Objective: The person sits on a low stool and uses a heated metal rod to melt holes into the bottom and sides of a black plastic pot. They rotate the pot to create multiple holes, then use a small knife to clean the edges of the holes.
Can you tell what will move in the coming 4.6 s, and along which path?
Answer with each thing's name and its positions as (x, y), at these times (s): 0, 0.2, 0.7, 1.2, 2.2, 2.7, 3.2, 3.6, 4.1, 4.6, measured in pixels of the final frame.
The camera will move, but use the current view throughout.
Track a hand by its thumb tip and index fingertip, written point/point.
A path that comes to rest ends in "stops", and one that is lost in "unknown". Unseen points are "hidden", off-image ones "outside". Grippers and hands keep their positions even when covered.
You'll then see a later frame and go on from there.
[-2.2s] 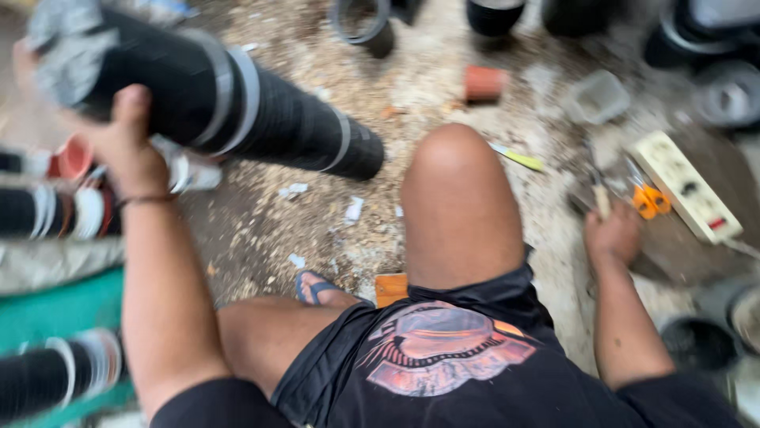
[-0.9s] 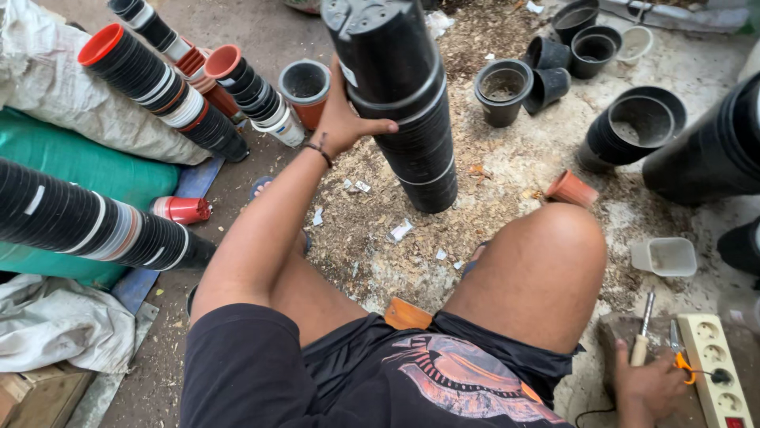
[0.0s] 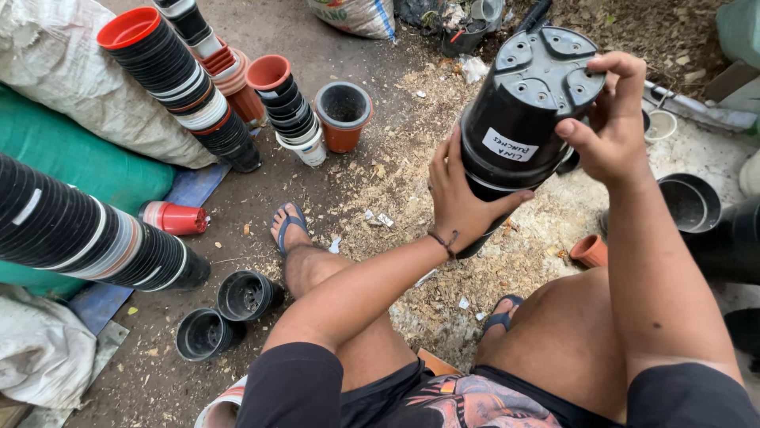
tall stack of black pots with a white pot: (493, 202) (483, 206) (488, 199) (493, 198) (488, 174) (491, 174) (486, 176) (480, 181) stops
black plastic pot with white label: (526, 109) (518, 108) (518, 99) (528, 95) (580, 29) (616, 11) (578, 18) (592, 20) (590, 18) (414, 67)
left hand: (528, 195)/(453, 123) (516, 194)/(444, 114) (512, 185)/(446, 96) (520, 182)/(453, 98) (507, 191)/(463, 104) (491, 187)/(460, 103) (476, 175)/(454, 104) (436, 136)/(424, 101) (383, 117)/(393, 117) (304, 110)/(324, 92)
right hand: (557, 123)/(595, 67) (550, 120)/(584, 61) (523, 115)/(570, 57) (538, 108)/(576, 50) (592, 88)/(582, 10) (627, 63)/(611, 4) (634, 46)/(613, 0) (647, 26)/outside outside (463, 0)/(429, 1)

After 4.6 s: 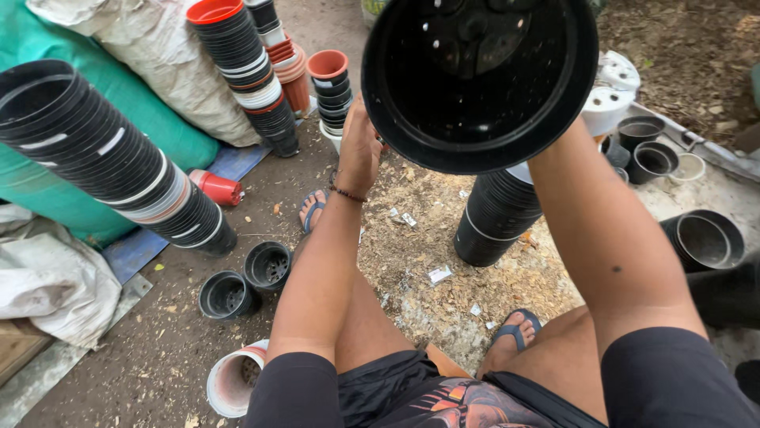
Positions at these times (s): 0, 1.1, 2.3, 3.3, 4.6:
black plastic pot with white label: (479, 71) (409, 188) (436, 235) stops
left hand: (364, 97)/(384, 84) (448, 177)/(452, 175) (449, 215)/(457, 218) (446, 212)/(456, 214) (447, 217)/(462, 218)
right hand: (540, 15)/(506, 12) (469, 202)/(483, 122) (490, 260)/(488, 212) (486, 265)/(489, 200) (476, 265)/(486, 199)

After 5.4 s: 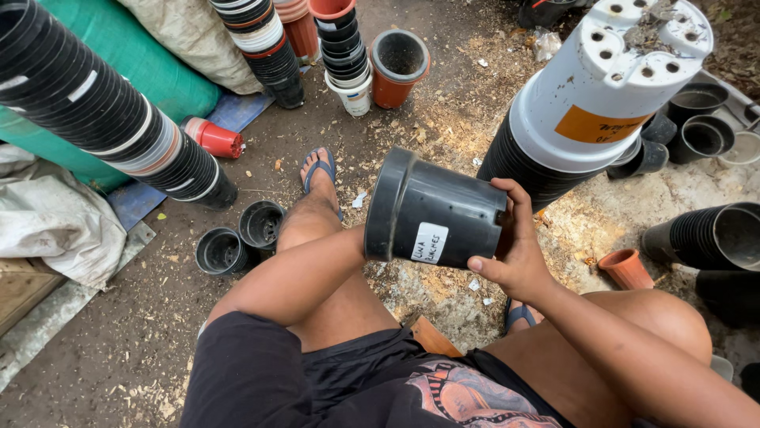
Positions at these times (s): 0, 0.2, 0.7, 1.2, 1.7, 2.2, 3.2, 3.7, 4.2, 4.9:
tall stack of black pots with a white pot: (570, 128) (570, 128) (570, 128) (570, 128) (570, 128) (505, 92) (490, 107) (479, 84) stops
black plastic pot with white label: (433, 212) (427, 214) (446, 212) (409, 38) outside outside outside outside (558, 12) (661, 175)
left hand: (457, 202)/(477, 203) (452, 199)/(471, 200) (395, 158)/(405, 167) (353, 61)/(366, 33) (498, 6)/(505, 14) (458, 4)/(468, 5) outside outside (492, 23)/(498, 14) (624, 185)/(625, 168)
right hand: (468, 263)/(497, 181) (466, 277)/(495, 191) (482, 276)/(512, 182) (675, 99)/(704, 67) (556, 175)/(549, 180) (492, 141)/(475, 143) (484, 170)/(467, 169) (477, 170)/(474, 177) outside outside/(619, 404)

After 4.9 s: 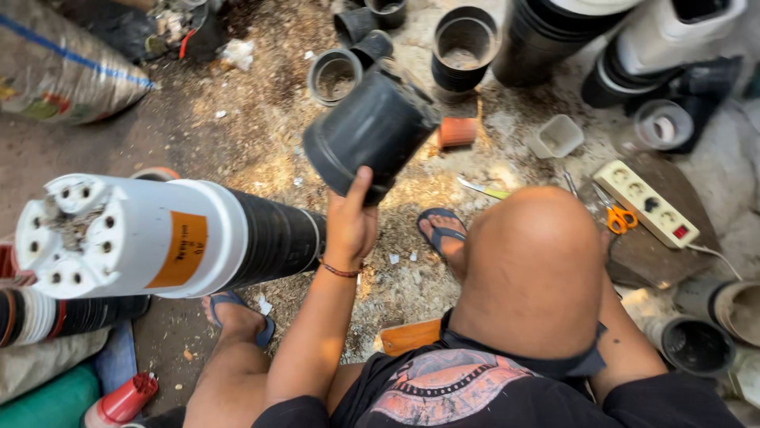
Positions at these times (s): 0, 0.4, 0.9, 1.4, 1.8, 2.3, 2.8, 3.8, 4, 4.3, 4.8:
black plastic pot with white label: (372, 133) (372, 140) (373, 141) (361, 151) (366, 169) (367, 174) (374, 178) (368, 180) stops
soldering iron with wooden handle: (575, 193) (571, 196) (619, 202) (541, 379) outside outside outside outside outside outside outside
left hand: (361, 173)/(353, 149) (348, 163)/(350, 140) (351, 174)/(353, 146) (316, 204)/(327, 160) (307, 220)/(317, 175) (318, 231)/(318, 183) (326, 231)/(322, 188) (315, 226)/(318, 185) (311, 225)/(314, 184) stops
right hand: (617, 216)/(568, 217) (639, 197)/(598, 190) (718, 200)/(682, 185) (660, 275)/(641, 244) (668, 323)/(646, 276) (633, 332)/(623, 287) (616, 342)/(603, 296) (626, 336)/(608, 298) (623, 335)/(607, 300) (612, 342)/(599, 300) (600, 329)/(589, 295)

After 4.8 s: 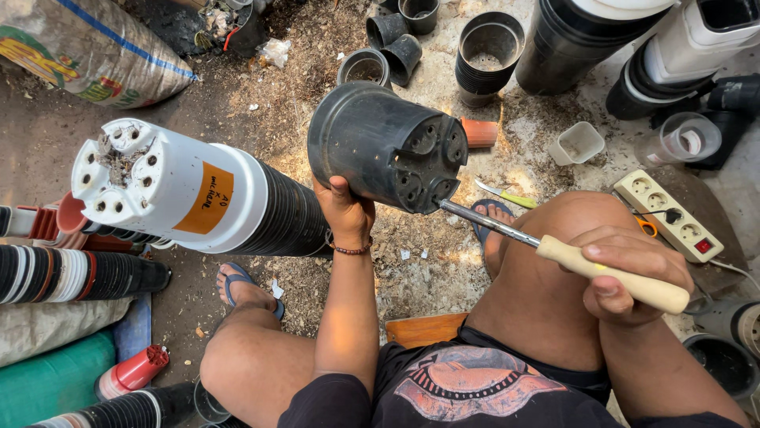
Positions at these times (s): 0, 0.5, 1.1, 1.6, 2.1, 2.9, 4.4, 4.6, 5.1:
black plastic pot with white label: (385, 146) (389, 149) (386, 151) (385, 151) (386, 153) (384, 156) (381, 159) stops
soldering iron with wooden handle: (541, 245) (537, 252) (552, 246) (542, 249) (537, 251) (549, 244) (561, 239) (556, 240) (546, 241)
right hand: (607, 272)/(598, 245) (599, 287)/(594, 256) (614, 282)/(607, 251) (599, 282)/(594, 256) (591, 289)/(589, 260) (612, 279)/(606, 251) (628, 285)/(621, 247) (621, 288)/(614, 249) (610, 281)/(603, 246)

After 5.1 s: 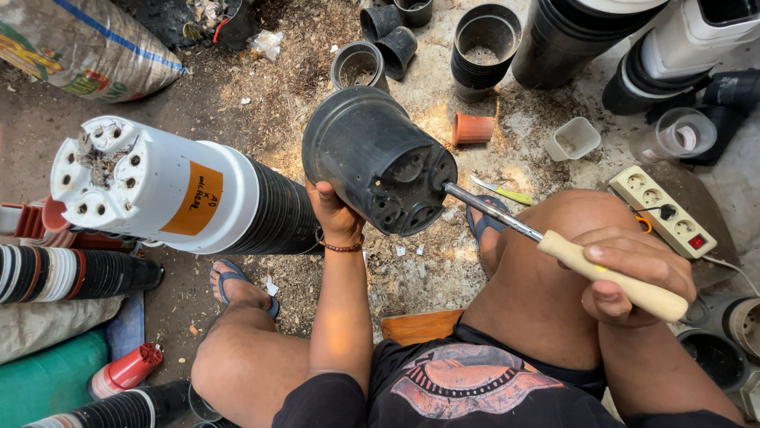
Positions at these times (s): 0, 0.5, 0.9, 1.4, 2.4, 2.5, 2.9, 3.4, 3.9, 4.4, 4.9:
black plastic pot with white label: (376, 158) (379, 160) (378, 159) (381, 164) (387, 166) (387, 166) (385, 167) (388, 166) (394, 167) stops
soldering iron with wooden handle: (544, 240) (543, 241) (562, 246) (563, 241) (559, 235) (557, 236) (557, 240) (562, 244) (543, 242) (546, 239) (570, 246)
left hand: (319, 187)/(330, 149) (321, 188)/(330, 149) (320, 189)/(327, 150) (326, 194)/(333, 157) (334, 194)/(340, 161) (335, 193)/(340, 161) (330, 193)/(335, 159) (334, 191)/(339, 157) (342, 195)/(346, 160) stops
right hand: (608, 282)/(602, 245) (606, 291)/(602, 250) (637, 294)/(627, 251) (631, 294)/(625, 250) (620, 276)/(619, 241) (619, 281)/(618, 243) (624, 283)/(617, 246) (633, 294)/(628, 252) (603, 292)/(601, 254) (606, 284)/(605, 247) (641, 293)/(629, 255)

